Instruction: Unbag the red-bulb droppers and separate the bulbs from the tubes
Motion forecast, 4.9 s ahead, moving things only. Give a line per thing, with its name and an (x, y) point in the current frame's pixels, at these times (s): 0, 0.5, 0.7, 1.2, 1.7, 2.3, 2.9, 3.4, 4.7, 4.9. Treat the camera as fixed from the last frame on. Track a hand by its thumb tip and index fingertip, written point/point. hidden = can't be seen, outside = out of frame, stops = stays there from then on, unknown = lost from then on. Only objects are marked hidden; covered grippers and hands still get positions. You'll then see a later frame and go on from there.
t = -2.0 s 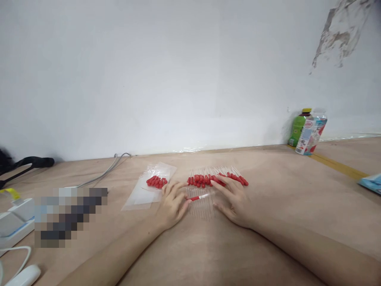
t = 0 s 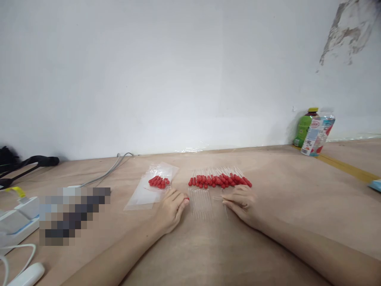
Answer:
red rubber dropper bulb: (188, 199) (155, 174) (159, 174) hidden hidden hidden hidden hidden hidden hidden
clear dropper tube: (224, 201) (215, 201) (214, 204) (214, 204) hidden hidden hidden hidden hidden hidden
red rubber dropper bulb: (190, 182) (190, 182) (190, 182) (190, 182) (190, 182) (186, 176) (197, 201) (203, 209) (153, 170) (150, 172)
clear dropper tube: hidden hidden hidden (193, 173) (193, 173) (191, 166) (213, 199) (211, 208) (224, 192) (224, 195)
left hand: (187, 199)/(190, 203) (159, 175)/(159, 167) (161, 175)/(158, 169) (163, 174)/(159, 176) (183, 181)/(181, 182) (185, 178)/(183, 181) (191, 202)/(192, 201) (205, 210)/(207, 206) (156, 172)/(158, 170) (154, 173)/(151, 170)
right hand: (225, 202)/(220, 200) (218, 200)/(217, 199) (214, 214)/(214, 201) (226, 197)/(223, 196) (222, 199)/(213, 191) (222, 199)/(214, 188) (220, 202)/(215, 191) (214, 213)/(208, 205) (231, 196)/(225, 191) (229, 196)/(227, 196)

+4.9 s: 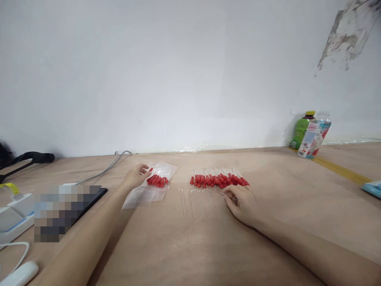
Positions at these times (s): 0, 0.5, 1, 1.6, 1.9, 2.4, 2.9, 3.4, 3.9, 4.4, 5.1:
clear dropper tube: (221, 195) (216, 203) hidden hidden hidden hidden hidden hidden hidden hidden hidden
red rubber dropper bulb: (192, 181) (192, 181) (192, 181) (191, 180) (185, 181) (200, 203) (206, 209) (204, 211) (187, 197) (151, 169) hidden
clear dropper tube: hidden (195, 172) (195, 172) (194, 171) (195, 171) (214, 204) (212, 210) (211, 211) (222, 196) (221, 192) (218, 202)
left hand: (152, 172)/(150, 169) (149, 168)/(148, 170) (158, 169)/(157, 170) (191, 180)/(187, 183) (182, 184)/(181, 185) (194, 206)/(197, 199) (205, 212)/(209, 208) (204, 213)/(209, 211) (185, 198)/(189, 195) (153, 170)/(151, 168) (167, 168)/(164, 169)
right hand: (227, 196)/(225, 196) (218, 202)/(217, 199) (215, 204)/(214, 199) (222, 195)/(216, 193) (221, 196)/(218, 183) (217, 206)/(211, 200) (212, 215)/(205, 207) (216, 213)/(209, 210) (230, 200)/(223, 196) (228, 195)/(225, 195) (217, 208)/(218, 201)

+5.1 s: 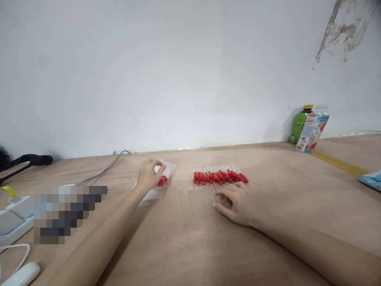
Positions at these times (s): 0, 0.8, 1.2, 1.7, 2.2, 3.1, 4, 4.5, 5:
red rubber dropper bulb: (195, 176) (195, 176) (185, 181) (201, 197) (204, 202) (198, 204) (152, 172) hidden hidden
clear dropper tube: hidden hidden (193, 171) (214, 198) (213, 202) (218, 201) (218, 194) (216, 200) hidden
left hand: (165, 166)/(163, 167) (193, 171)/(192, 174) (183, 184)/(183, 185) (195, 199)/(197, 198) (206, 202)/(209, 199) (198, 203)/(203, 203) (154, 173)/(150, 171) (171, 172)/(169, 173) (198, 174)/(193, 180)
right hand: (216, 205)/(217, 198) (222, 196)/(220, 195) (224, 193)/(222, 184) (218, 198)/(213, 193) (214, 204)/(209, 199) (227, 202)/(216, 198) (221, 198)/(217, 195) (219, 198)/(216, 192) (222, 191)/(218, 189)

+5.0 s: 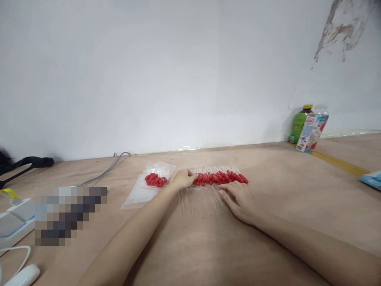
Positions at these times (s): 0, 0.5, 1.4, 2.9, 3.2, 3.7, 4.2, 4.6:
red rubber dropper bulb: (195, 181) (189, 176) (198, 204) (172, 174) (148, 168) hidden hidden hidden
clear dropper tube: hidden (198, 163) (209, 203) (221, 190) (219, 191) (217, 201) hidden hidden
left hand: (198, 175)/(193, 181) (187, 177)/(186, 180) (201, 207)/(204, 198) (169, 179)/(173, 174) (149, 170)/(147, 165) (149, 169)/(147, 170) (194, 180)/(194, 177) (199, 175)/(202, 174)
right hand: (222, 192)/(218, 189) (222, 194)/(215, 190) (217, 203)/(210, 200) (231, 194)/(224, 189) (225, 193)/(222, 194) (217, 204)/(216, 195) (219, 201)/(215, 189) (220, 198)/(216, 188)

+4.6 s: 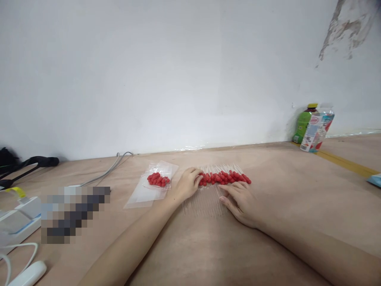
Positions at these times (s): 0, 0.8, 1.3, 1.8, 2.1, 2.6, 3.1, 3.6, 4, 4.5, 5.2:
red rubber dropper bulb: (199, 178) (203, 202) (205, 200) (206, 205) (208, 207) (207, 209) (174, 174) (156, 172) hidden hidden hidden
clear dropper tube: hidden (218, 203) (218, 201) (214, 205) (215, 207) (215, 208) (226, 191) (222, 193) (220, 200) hidden hidden
left hand: (201, 175)/(205, 174) (198, 205)/(204, 201) (204, 211)/(210, 197) (210, 206)/(214, 201) (209, 209)/(215, 205) (208, 209)/(212, 208) (170, 178)/(175, 174) (163, 173)/(159, 171) (172, 169)/(170, 171) (204, 182)/(201, 177) (189, 185)/(189, 177)
right hand: (223, 198)/(218, 188) (223, 200)/(218, 200) (222, 203)/(217, 203) (217, 208)/(209, 201) (220, 210)/(210, 206) (225, 210)/(214, 205) (236, 196)/(227, 190) (223, 195)/(221, 196) (220, 199)/(220, 190) (222, 195)/(220, 188) (226, 197)/(222, 185)

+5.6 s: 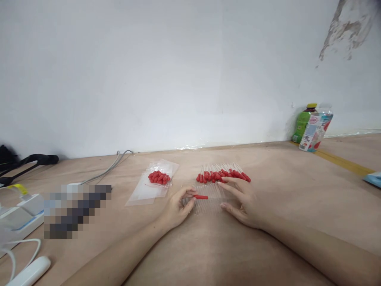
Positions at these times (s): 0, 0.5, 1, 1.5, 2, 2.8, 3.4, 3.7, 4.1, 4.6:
red rubber dropper bulb: (201, 197) (204, 202) (209, 205) (208, 208) (196, 201) (156, 166) hidden hidden hidden hidden
clear dropper tube: (217, 199) (217, 201) (216, 206) (216, 209) (228, 194) (226, 190) (224, 198) hidden hidden hidden
red-bulb dropper with clear tube: hidden hidden hidden (199, 176) (199, 176) (199, 176) (199, 176) (199, 176) (197, 176) (205, 196)
left hand: (194, 199)/(196, 192) (204, 210)/(209, 197) (211, 207)/(214, 204) (210, 211)/(212, 210) (195, 202)/(200, 199) (157, 166)/(154, 161) (171, 166)/(171, 166) (193, 177)/(193, 173) (193, 179)/(197, 175) (191, 199)/(196, 194)
right hand: (224, 204)/(219, 184) (221, 202)/(217, 201) (219, 207)/(211, 203) (223, 210)/(214, 207) (234, 195)/(226, 190) (234, 193)/(230, 194) (227, 195)/(225, 194) (223, 198)/(223, 195) (227, 193)/(223, 192) (226, 196)/(224, 176)

